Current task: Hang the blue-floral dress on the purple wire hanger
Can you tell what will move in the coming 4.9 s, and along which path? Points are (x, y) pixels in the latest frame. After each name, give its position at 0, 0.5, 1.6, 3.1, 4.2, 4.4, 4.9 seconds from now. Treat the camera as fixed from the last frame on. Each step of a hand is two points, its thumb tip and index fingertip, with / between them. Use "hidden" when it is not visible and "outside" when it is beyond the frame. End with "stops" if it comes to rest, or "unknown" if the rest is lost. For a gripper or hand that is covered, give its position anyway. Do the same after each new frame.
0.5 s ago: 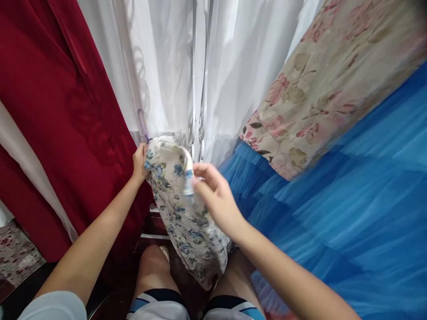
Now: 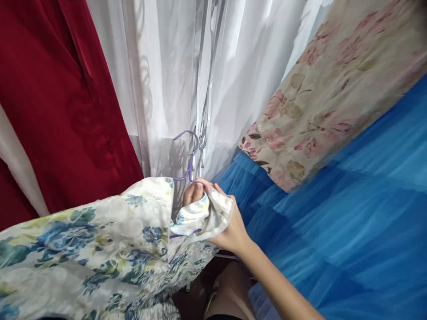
white dress with blue floral print: (123, 253) (201, 214) (189, 215) (202, 205) (228, 223) (233, 255) (200, 243)
purple wire hanger: (189, 180) (216, 142) (210, 168) stops
right hand: (197, 232)/(205, 187) (240, 184)/(248, 160) (197, 229)/(199, 241) (207, 186)/(212, 195) (219, 232)/(225, 241) (227, 241)/(239, 254) (236, 210)/(225, 201)

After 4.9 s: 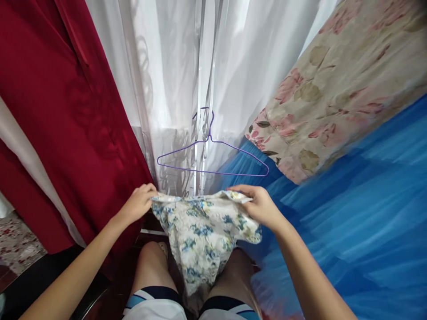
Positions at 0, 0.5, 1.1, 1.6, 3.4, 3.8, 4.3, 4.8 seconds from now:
white dress with blue floral print: (202, 233) (184, 209) (179, 208) (182, 216) (203, 197) (196, 201) (190, 205) (184, 208)
purple wire hanger: (211, 153) (211, 153) (211, 153) (210, 161) (228, 133) (217, 138) (205, 144) (194, 149)
left hand: (153, 198)/(160, 200) (143, 161)/(154, 155) (136, 167)/(148, 162) (164, 157)/(174, 147) (156, 136)/(158, 129) unknown
right hand: (239, 202)/(227, 193) (216, 185)/(215, 188) (218, 184)/(217, 190) (216, 190)/(213, 192) (285, 191)/(271, 180) unknown

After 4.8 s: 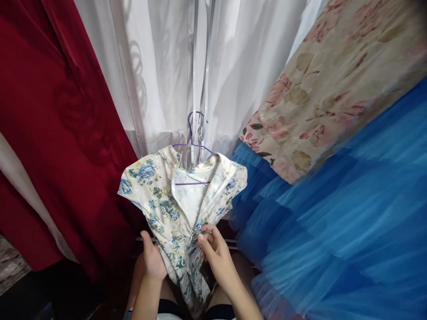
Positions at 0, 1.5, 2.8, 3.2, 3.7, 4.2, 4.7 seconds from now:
white dress with blue floral print: (181, 213) (185, 203) (180, 198) (201, 220) (211, 270) (212, 213) (190, 201)
left hand: (161, 233)/(175, 218) (197, 238)/(199, 235) (128, 148)/(133, 149) (161, 197)/(163, 203) (215, 227)/(219, 210) (178, 204)/(175, 208) (138, 166)/(143, 164)
right hand: (199, 235)/(199, 237) (197, 233)/(198, 242) (188, 192)/(192, 198) (213, 218)/(217, 228) (209, 252)/(202, 238) (228, 158)/(226, 162) (214, 162)/(213, 163)

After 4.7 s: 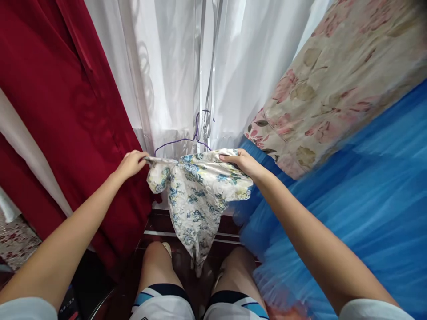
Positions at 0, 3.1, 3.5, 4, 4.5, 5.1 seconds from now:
white dress with blue floral print: (197, 196) (196, 196) (220, 197) (206, 195) (203, 202) (227, 196)
left hand: (147, 163)/(151, 161) (172, 213)/(167, 206) (204, 227)/(204, 224) (207, 233)/(210, 237) (191, 150)/(193, 153) (189, 195)/(189, 198)
right hand: (220, 158)/(219, 160) (204, 216)/(206, 227) (202, 221)/(205, 231) (217, 158)/(214, 165) (212, 178)/(215, 185) (245, 200)/(248, 209)

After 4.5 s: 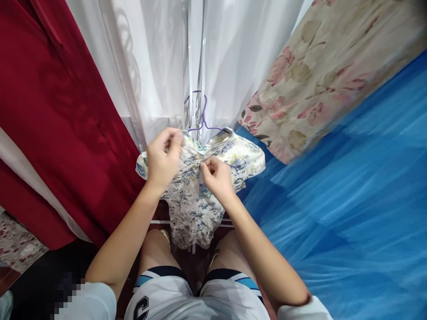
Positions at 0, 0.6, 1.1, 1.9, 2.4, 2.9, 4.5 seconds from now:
white dress with blue floral print: (193, 188) (220, 182) (220, 178) (227, 238) (196, 209) (180, 192) (204, 199)
left hand: (179, 134)/(182, 138) (182, 184)/(182, 186) (199, 187)/(203, 190) (212, 220)/(211, 228) (152, 183)/(158, 180) (159, 148)/(164, 144) (153, 145)/(155, 145)
right hand: (203, 165)/(207, 171) (237, 185)/(240, 194) (215, 196)/(212, 201) (229, 213)/(226, 222) (229, 178)/(217, 163) (212, 176)/(204, 164) (270, 151)/(235, 154)

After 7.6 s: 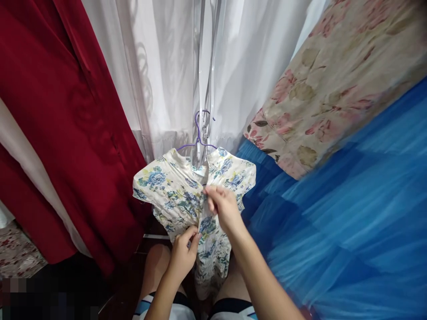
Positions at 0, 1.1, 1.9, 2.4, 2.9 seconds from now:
white dress with blue floral print: (197, 204) (196, 204) (218, 214) (248, 248) (199, 215)
left hand: (200, 235)/(202, 239) (191, 162)/(192, 165) (193, 187)/(194, 192) (229, 249)/(225, 248) (162, 193)/(165, 194)
right hand: (202, 187)/(202, 198) (193, 169)/(200, 177) (210, 218)/(211, 215) (256, 211)/(258, 211) (218, 158)/(219, 163)

